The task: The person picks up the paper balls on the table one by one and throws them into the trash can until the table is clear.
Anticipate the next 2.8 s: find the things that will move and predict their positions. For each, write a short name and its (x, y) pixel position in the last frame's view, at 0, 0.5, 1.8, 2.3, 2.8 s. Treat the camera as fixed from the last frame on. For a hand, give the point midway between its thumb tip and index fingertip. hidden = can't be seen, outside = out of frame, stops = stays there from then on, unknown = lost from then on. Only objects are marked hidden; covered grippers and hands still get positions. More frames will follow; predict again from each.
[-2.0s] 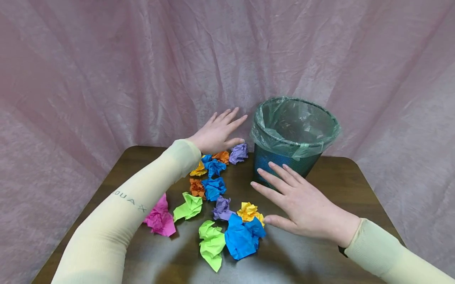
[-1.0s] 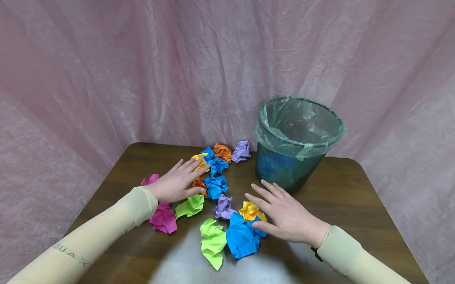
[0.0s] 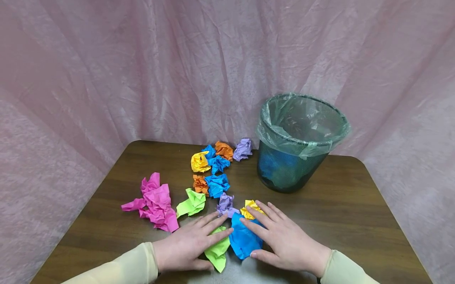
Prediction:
light green crumpled paper ball: (218, 248) (218, 248) (213, 249) (215, 240) (220, 224)
left hand: (223, 248) (225, 248) (217, 246) (218, 238) (223, 222)

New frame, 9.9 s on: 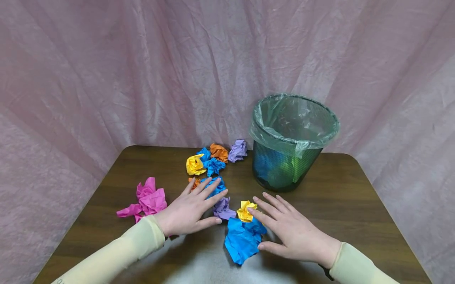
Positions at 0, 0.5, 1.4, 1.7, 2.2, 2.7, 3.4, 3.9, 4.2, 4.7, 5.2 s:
large blue crumpled paper ball: (242, 239) (242, 239) (230, 251) (230, 256) (232, 254) (234, 252) (239, 237) (246, 224) (250, 215) (254, 207) (260, 198)
left hand: (222, 204) (212, 209) (209, 215) stops
right hand: (251, 227) (241, 241) (225, 255) (225, 256) (231, 255) (230, 253) (240, 239) (252, 223) (255, 215) (258, 208) (265, 201)

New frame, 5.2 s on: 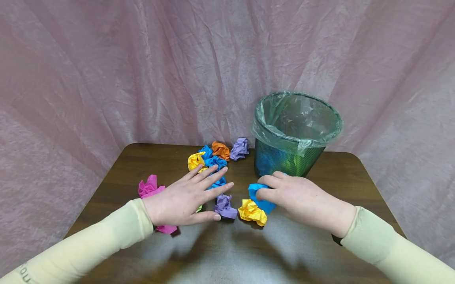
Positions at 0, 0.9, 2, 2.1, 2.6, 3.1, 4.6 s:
large blue crumpled paper ball: (262, 197) (281, 159) (301, 109) (299, 110) (287, 118) hidden hidden
right hand: (267, 200) (285, 157) (303, 111) (301, 112) (291, 120) (286, 116) (256, 169)

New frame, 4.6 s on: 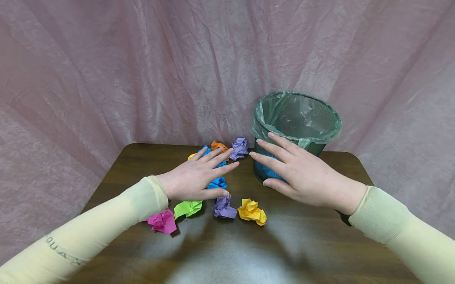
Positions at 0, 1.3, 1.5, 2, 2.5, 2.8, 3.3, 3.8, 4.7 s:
pink crumpled paper ball: (147, 180) (147, 180) (147, 180) (147, 180) (148, 184) (149, 184) (148, 185) (142, 192) (148, 180)
right hand: (255, 169) (236, 204) (230, 209) unknown

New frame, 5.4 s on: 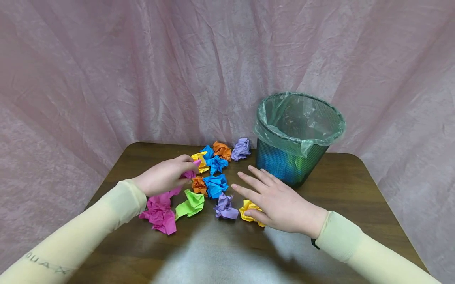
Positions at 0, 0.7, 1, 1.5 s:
pink crumpled paper ball: (190, 170) (220, 148) (229, 140) (252, 127)
left hand: (195, 178) (220, 156) (235, 145) (258, 130)
right hand: (237, 199) (251, 181) (261, 168) (282, 150)

